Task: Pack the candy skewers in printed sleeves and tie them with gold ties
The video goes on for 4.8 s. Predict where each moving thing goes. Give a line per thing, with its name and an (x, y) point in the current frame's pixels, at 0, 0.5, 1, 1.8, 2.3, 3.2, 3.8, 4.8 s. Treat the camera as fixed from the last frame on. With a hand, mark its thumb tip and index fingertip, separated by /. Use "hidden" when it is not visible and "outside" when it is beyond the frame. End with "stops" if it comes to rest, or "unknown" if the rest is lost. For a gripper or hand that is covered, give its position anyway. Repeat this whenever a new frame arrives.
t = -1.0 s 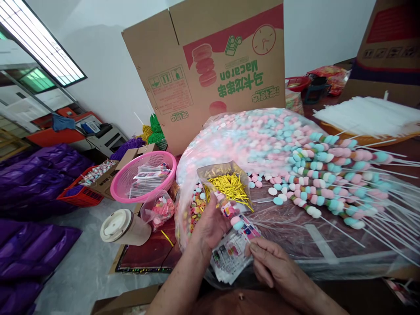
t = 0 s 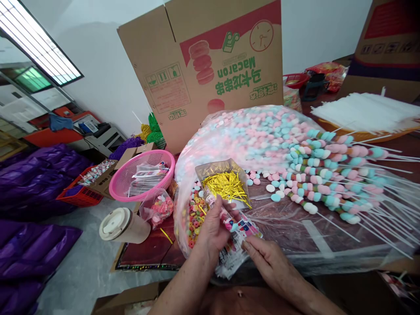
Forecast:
pastel candy skewer with blue end: (228, 221) (222, 223) (228, 224) (226, 236) (229, 230) (207, 248) (191, 261) (209, 279)
clear printed sleeve: (226, 218) (220, 220) (226, 221) (228, 235) (230, 229) (207, 248) (191, 261) (209, 279)
left hand: (220, 196)/(226, 204) (205, 191)/(215, 200) (215, 195)/(224, 207) (231, 245)/(229, 243) (234, 235)/(236, 245) (225, 265)/(227, 260) (195, 234)/(197, 237) (209, 247)/(215, 252)
right hand: (242, 243)/(251, 261) (242, 251)/(250, 269) (240, 240)/(244, 255) (252, 228)/(258, 243) (233, 233)/(237, 244) (232, 264)/(239, 274) (213, 217)/(216, 222) (211, 247)/(209, 246)

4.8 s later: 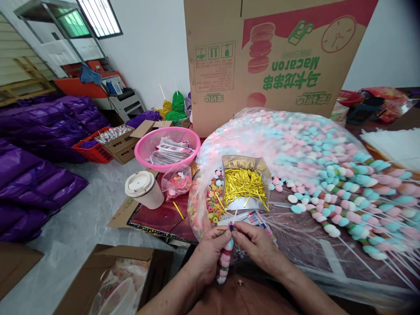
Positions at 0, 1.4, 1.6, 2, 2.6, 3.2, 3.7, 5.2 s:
pastel candy skewer with blue end: (225, 259) (231, 254) (229, 257) (228, 252) (223, 239) (231, 242) (232, 239) (240, 244)
clear printed sleeve: (225, 259) (231, 254) (229, 257) (228, 252) (223, 239) (231, 242) (232, 239) (240, 244)
gold twist tie: (231, 225) (239, 226) (234, 223) (237, 220) (229, 211) (234, 211) hidden hidden
left hand: (231, 231)/(231, 237) (242, 224)/(236, 219) (241, 221)/(231, 213) (239, 220)/(235, 223) (230, 209)/(228, 210) (237, 213)/(232, 214) unknown
right hand: (232, 232)/(227, 230) (240, 230)/(234, 234) (235, 228)/(235, 236) (237, 224)/(240, 234) (237, 219)/(231, 218) (238, 213)/(235, 226) (240, 218)/(235, 224) (246, 213)/(249, 224)

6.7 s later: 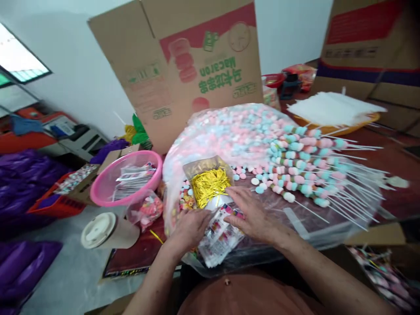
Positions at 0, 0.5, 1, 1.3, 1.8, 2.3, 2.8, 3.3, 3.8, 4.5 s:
pastel candy skewer with white end: (281, 192) (281, 192) (281, 192) (281, 192) (281, 192) (284, 188) (278, 189) hidden hidden (262, 208)
clear printed sleeve: hidden (226, 214) (253, 219) (262, 216) (234, 211) (216, 212) (217, 207) (211, 208) (201, 210) (217, 212)
left hand: (212, 215)/(215, 219) (225, 224)/(223, 231) (253, 222)/(251, 225) (254, 218)/(249, 229) (227, 213)/(228, 219) (209, 217)/(213, 220) (210, 215)/(214, 217) (204, 214)/(209, 216) (193, 217)/(197, 212) (205, 214)/(211, 214)
right hand: (227, 216)/(223, 198) (227, 222)/(228, 222) (264, 207)/(274, 225) (275, 202)/(285, 220) (283, 195)/(279, 208) (304, 198)/(298, 198) (301, 186)/(294, 189) (266, 177)/(266, 180) (279, 176)/(284, 180) (300, 212)/(284, 213)

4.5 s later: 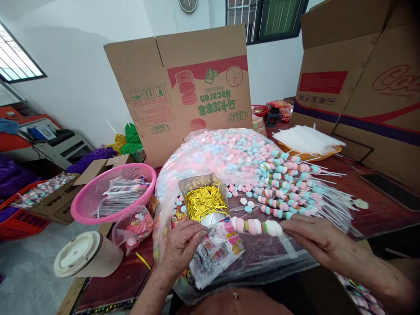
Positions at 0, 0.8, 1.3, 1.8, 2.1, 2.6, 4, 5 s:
pastel candy skewer with white end: (257, 227) (252, 236) (243, 236) (236, 240) (236, 224) (221, 226) (216, 226) (221, 221)
clear printed sleeve: (215, 231) (215, 226) (219, 231) (229, 238) (228, 217) (209, 217) (210, 219) (218, 216)
left hand: (203, 232)/(209, 233) (213, 212)/(214, 224) (227, 245)/(222, 235) (228, 245)/(223, 237) (232, 220)/(228, 199) (198, 192)/(206, 194) (187, 195)/(198, 197) (210, 196)/(216, 201)
right hand: (291, 231)/(277, 232) (283, 244)/(269, 241) (274, 247)/(264, 249) (261, 249)/(257, 259) (253, 236)/(253, 247) (244, 241)/(238, 245) (243, 245)/(230, 240) (238, 236)/(230, 239)

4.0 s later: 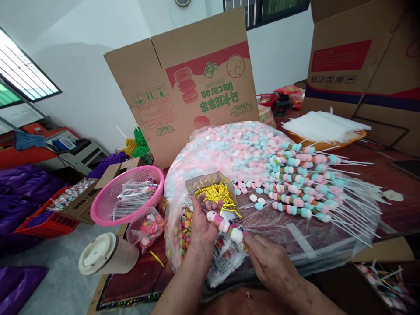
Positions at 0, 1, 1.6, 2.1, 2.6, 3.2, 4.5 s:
pastel candy skewer with white end: (224, 226) (229, 220) (226, 212) (226, 216) (226, 234) (217, 275) (204, 246)
clear printed sleeve: (217, 220) (225, 216) (224, 209) (224, 215) (226, 232) (217, 275) (204, 246)
left hand: (192, 196)/(204, 197) (215, 197)/(222, 200) (221, 210)/(233, 213) (228, 244)/(225, 234) (231, 234)/(237, 239) (238, 250)/(243, 256) (205, 228)/(205, 228)
right hand: (252, 246)/(239, 240) (246, 237)/(239, 239) (245, 235)/(244, 247) (250, 233)/(256, 248) (246, 222)/(242, 219) (242, 254)/(228, 248) (239, 209)/(238, 214)

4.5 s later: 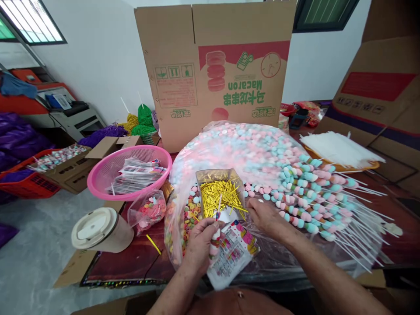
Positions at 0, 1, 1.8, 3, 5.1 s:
pastel candy skewer with white end: (215, 241) (232, 254) (229, 259) (241, 235) hidden
clear printed sleeve: (215, 241) (232, 254) (228, 262) (241, 235) hidden
gold twist tie: (244, 210) (236, 225) (238, 229) (249, 227) hidden
left hand: (220, 222)/(217, 222) (237, 228)/(238, 234) (238, 234)/(232, 233) (252, 238)/(250, 231) (239, 231)/(233, 231)
right hand: (252, 210)/(250, 215) (235, 228)/(240, 237) (239, 235)/(242, 246) (252, 233)/(253, 244) (327, 267)/(321, 259)

